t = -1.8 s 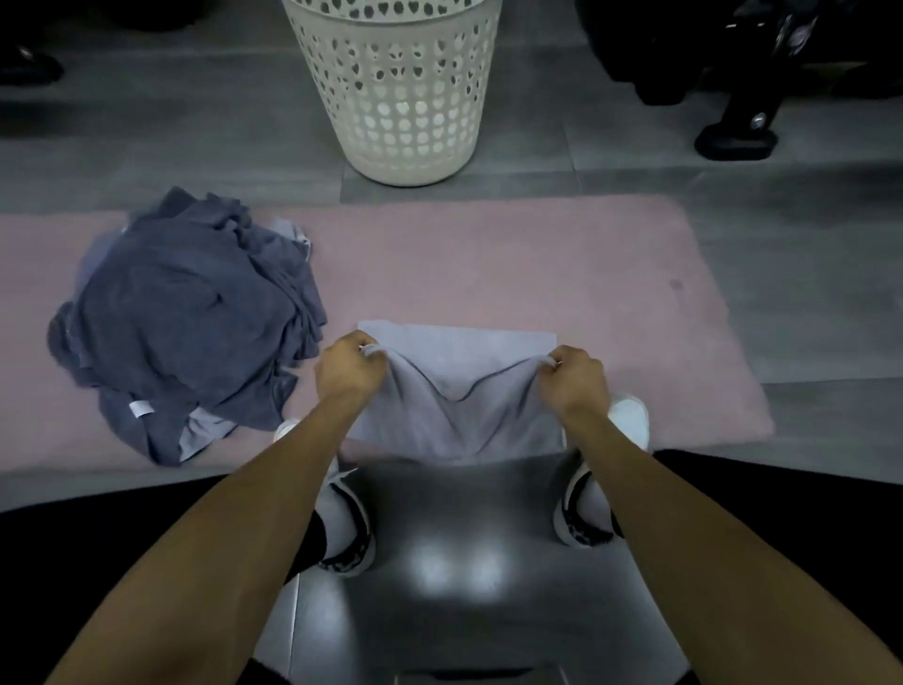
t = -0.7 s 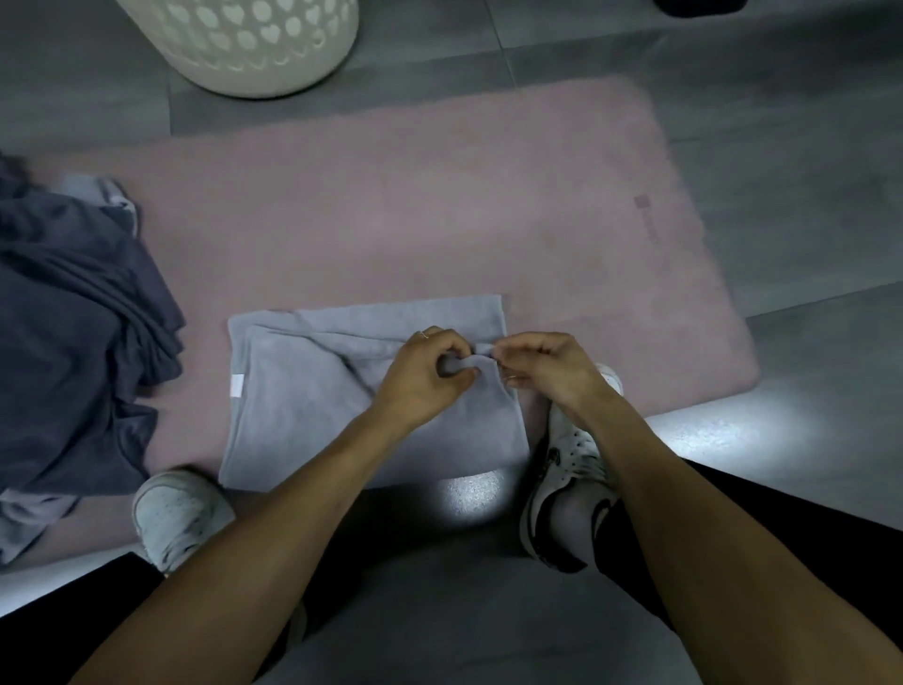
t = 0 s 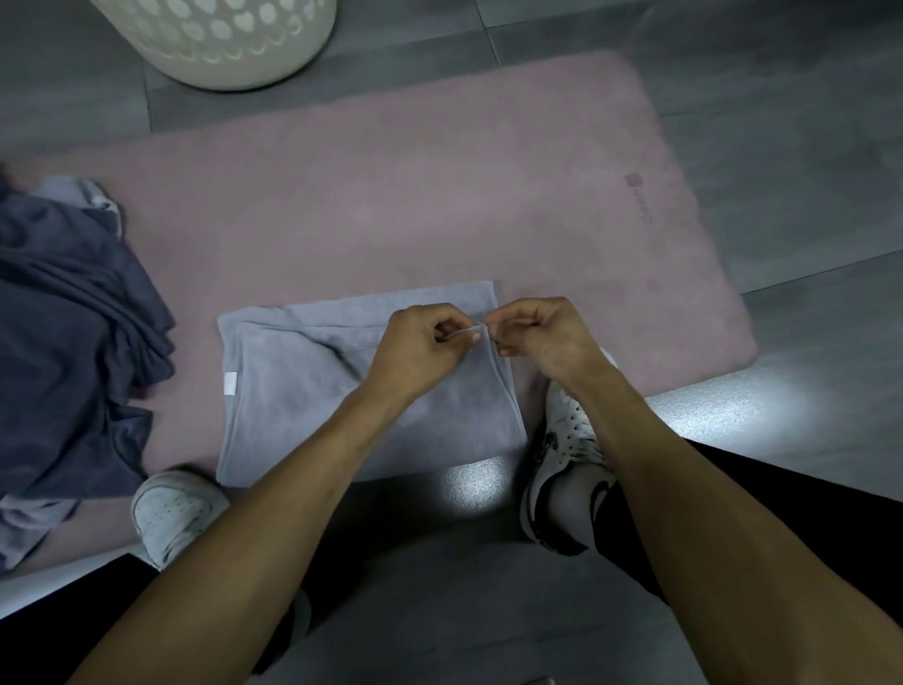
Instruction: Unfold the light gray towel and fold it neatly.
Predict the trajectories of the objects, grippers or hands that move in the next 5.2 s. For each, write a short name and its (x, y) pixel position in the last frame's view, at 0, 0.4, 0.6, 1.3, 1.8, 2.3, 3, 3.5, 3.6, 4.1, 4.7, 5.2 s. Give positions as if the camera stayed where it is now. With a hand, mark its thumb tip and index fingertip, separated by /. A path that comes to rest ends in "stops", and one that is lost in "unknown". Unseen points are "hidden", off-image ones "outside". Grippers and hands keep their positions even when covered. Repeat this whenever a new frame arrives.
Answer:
light gray towel: (353, 384) (400, 396) (404, 384) (419, 383) (387, 391) (363, 413) (265, 189) (268, 376) (292, 387) (251, 387) (166, 441) (124, 344)
left hand: (478, 333)/(476, 331) (467, 309)/(463, 313) (474, 283)/(475, 283) (478, 285)/(481, 275) (366, 286)/(360, 287) (328, 327)/(327, 330) outside outside outside outside outside outside
right hand: (494, 330)/(486, 323) (530, 333)/(517, 321) (541, 348)/(532, 337) (526, 340)/(518, 331) (481, 360)/(491, 389) (488, 403)/(479, 412) outside (613, 54)/(541, 78) (609, 62)/(532, 82) (526, 163)/(533, 198) (455, 103)/(351, 114) (453, 203)/(490, 181)

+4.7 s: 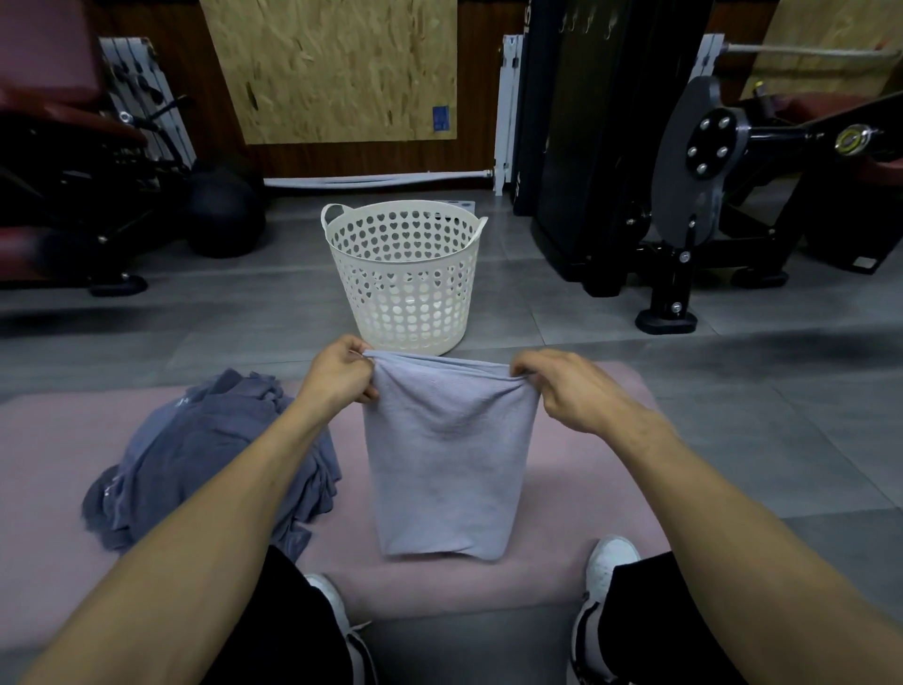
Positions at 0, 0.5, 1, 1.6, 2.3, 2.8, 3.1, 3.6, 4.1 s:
light gray towel: (447, 452) (443, 424) (469, 480) (464, 377) (476, 573) (472, 544) stops
left hand: (360, 365)/(372, 360) (370, 354)/(382, 352) (389, 386)/(403, 385) (392, 398)/(406, 393) (406, 617)/(415, 613) (421, 503)/(424, 506) (421, 503)/(421, 505) (432, 503)/(429, 488) (437, 503)/(434, 501)
right hand: (538, 378)/(517, 378) (535, 399)/(544, 396) (545, 393)/(540, 397) (532, 391)/(525, 390) (556, 617)/(555, 611) (525, 503)/(524, 505) (522, 499)/(524, 503) (517, 496)/(522, 492) (509, 497)/(514, 501)

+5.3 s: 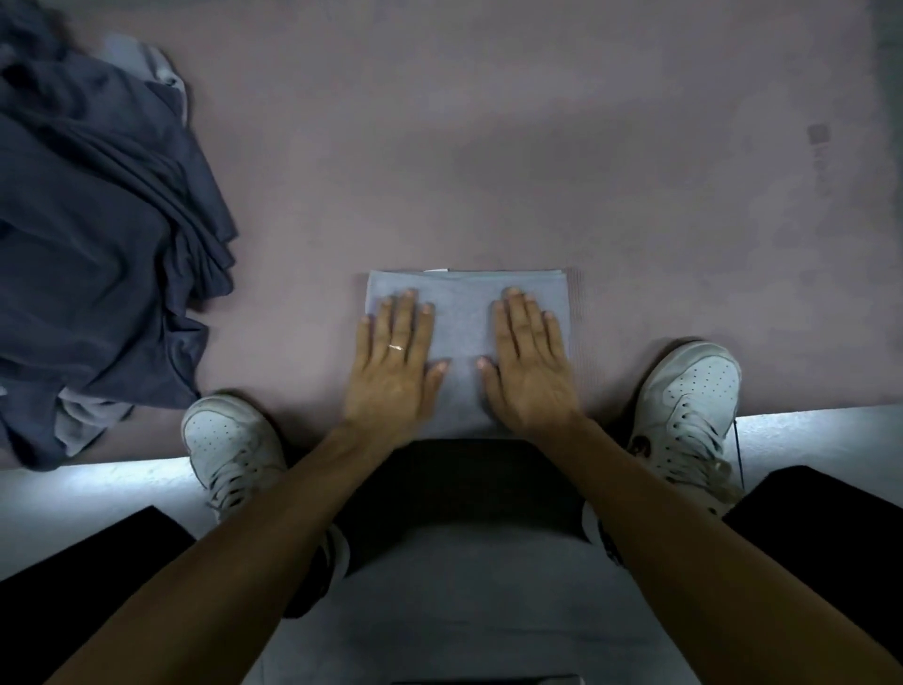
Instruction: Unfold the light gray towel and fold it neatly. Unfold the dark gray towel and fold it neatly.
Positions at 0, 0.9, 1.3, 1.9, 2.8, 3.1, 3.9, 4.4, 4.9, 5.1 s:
light gray towel: (464, 350) (464, 354) (458, 404) (458, 371) (460, 380) (465, 383) (516, 297) (731, 132) (734, 67) (746, 56)
left hand: (440, 361)/(420, 311) (397, 415)/(427, 370) (398, 440)/(402, 426) (389, 345)/(373, 319) (422, 388)/(430, 316) (425, 394)/(436, 325) (499, 342)/(501, 269) (629, 124)/(620, 108) (657, 165)/(654, 118) (642, 179)/(651, 115)
right hand: (480, 360)/(499, 310) (513, 463)/(509, 400) (540, 433)/(528, 413) (524, 339)/(557, 323) (492, 366)/(504, 322) (502, 386)/(504, 343) (586, 312)/(562, 241) (790, 111)/(794, 65) (763, 96)/(799, 86) (717, 135)/(728, 83)

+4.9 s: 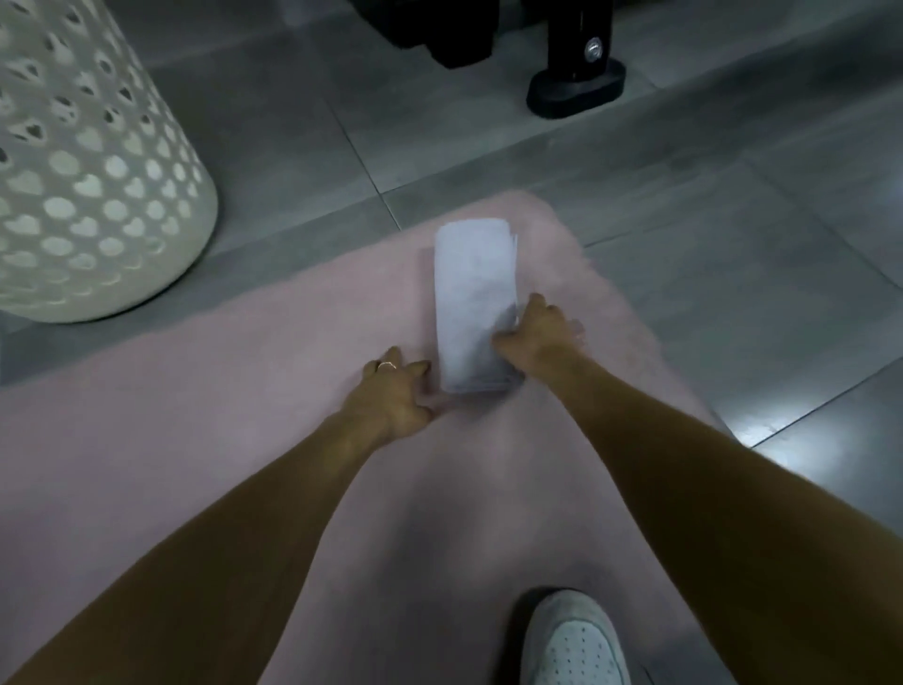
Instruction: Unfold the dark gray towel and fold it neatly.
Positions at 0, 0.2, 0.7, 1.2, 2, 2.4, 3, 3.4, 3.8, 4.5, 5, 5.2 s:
left hand: (443, 408)/(430, 361) (437, 421)/(427, 360) (211, 478)/(242, 457) unknown
right hand: (499, 329)/(529, 306) (479, 371)/(468, 327) (324, 396)/(316, 373) unknown

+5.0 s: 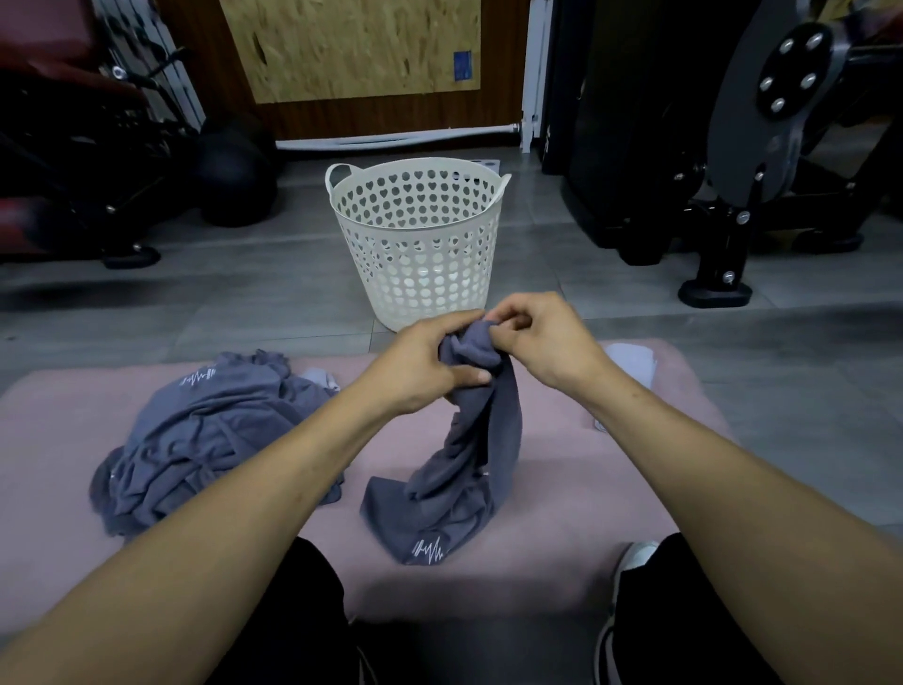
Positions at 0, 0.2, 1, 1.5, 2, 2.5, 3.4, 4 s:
dark gray towel: (466, 452) (467, 434) (446, 425) (486, 428) (477, 276) (472, 93) (507, 33) (488, 78)
left hand: (482, 374)/(490, 324) (454, 334)/(461, 318) (385, 321)/(395, 298) (412, 344)/(411, 355) outside unknown
right hand: (494, 336)/(485, 337) (482, 321)/(496, 328) (522, 344)/(507, 345) (556, 316)/(550, 323) outside unknown

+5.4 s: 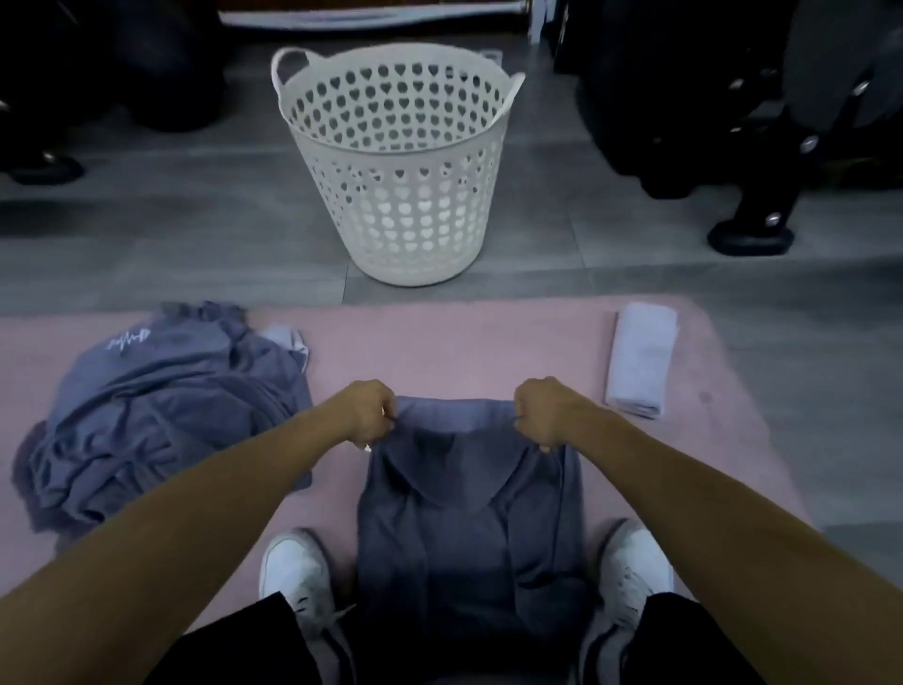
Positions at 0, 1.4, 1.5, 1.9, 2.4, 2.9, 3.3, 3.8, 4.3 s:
dark gray towel: (470, 530) (465, 504) (466, 507) (467, 507) (466, 503) (498, 505) stops
left hand: (389, 419)/(393, 425) (397, 404)/(400, 403) (398, 401)/(397, 402) (397, 400)/(397, 396) (397, 400)/(396, 400) (499, 403)/(509, 405) (506, 413)/(513, 413) stops
right hand: (525, 421)/(530, 428) (475, 418)/(474, 422) (475, 418)/(474, 422) (475, 418)/(475, 423) (475, 417)/(473, 421) (557, 404)/(561, 407) (561, 401)/(561, 403) (566, 402)/(572, 406) (580, 404)/(583, 410)

